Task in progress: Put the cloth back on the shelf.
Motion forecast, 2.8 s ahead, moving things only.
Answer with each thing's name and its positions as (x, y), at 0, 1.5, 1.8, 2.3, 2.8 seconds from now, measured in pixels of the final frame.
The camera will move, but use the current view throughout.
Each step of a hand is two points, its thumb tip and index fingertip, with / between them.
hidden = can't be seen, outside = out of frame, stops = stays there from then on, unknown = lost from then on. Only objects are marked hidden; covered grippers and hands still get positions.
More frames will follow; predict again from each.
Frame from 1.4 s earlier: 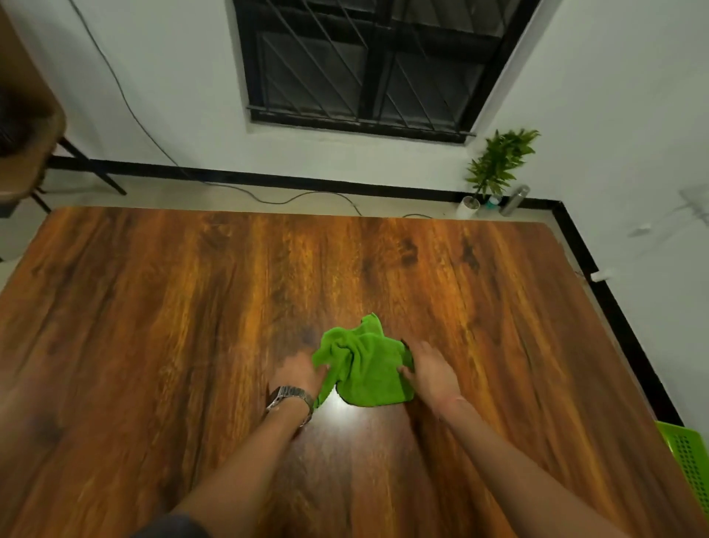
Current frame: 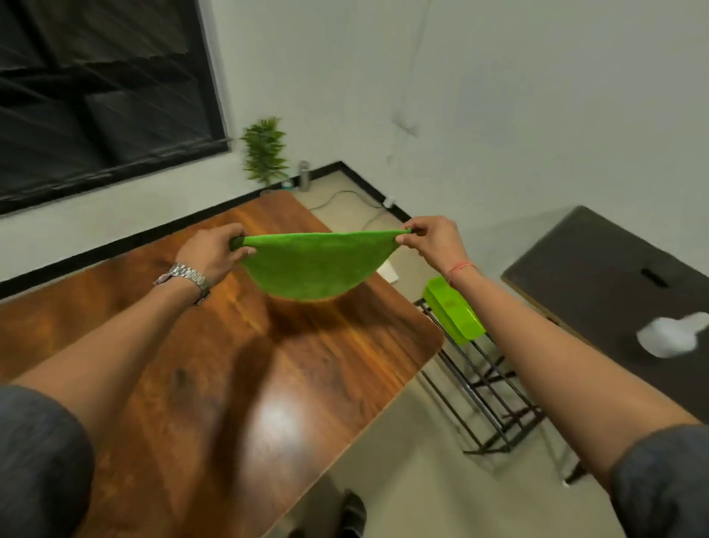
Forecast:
green cloth: (319, 263) (516, 380) (514, 378) (527, 367) (521, 378)
left hand: (261, 250)/(253, 248) (490, 342)/(486, 341) (493, 339)/(490, 339) (506, 327)/(503, 328) (492, 340)/(490, 340)
right hand: (404, 243)/(408, 239) (569, 415)/(568, 413) (566, 407)/(564, 405) (584, 401)/(582, 398) (565, 418)/(562, 415)

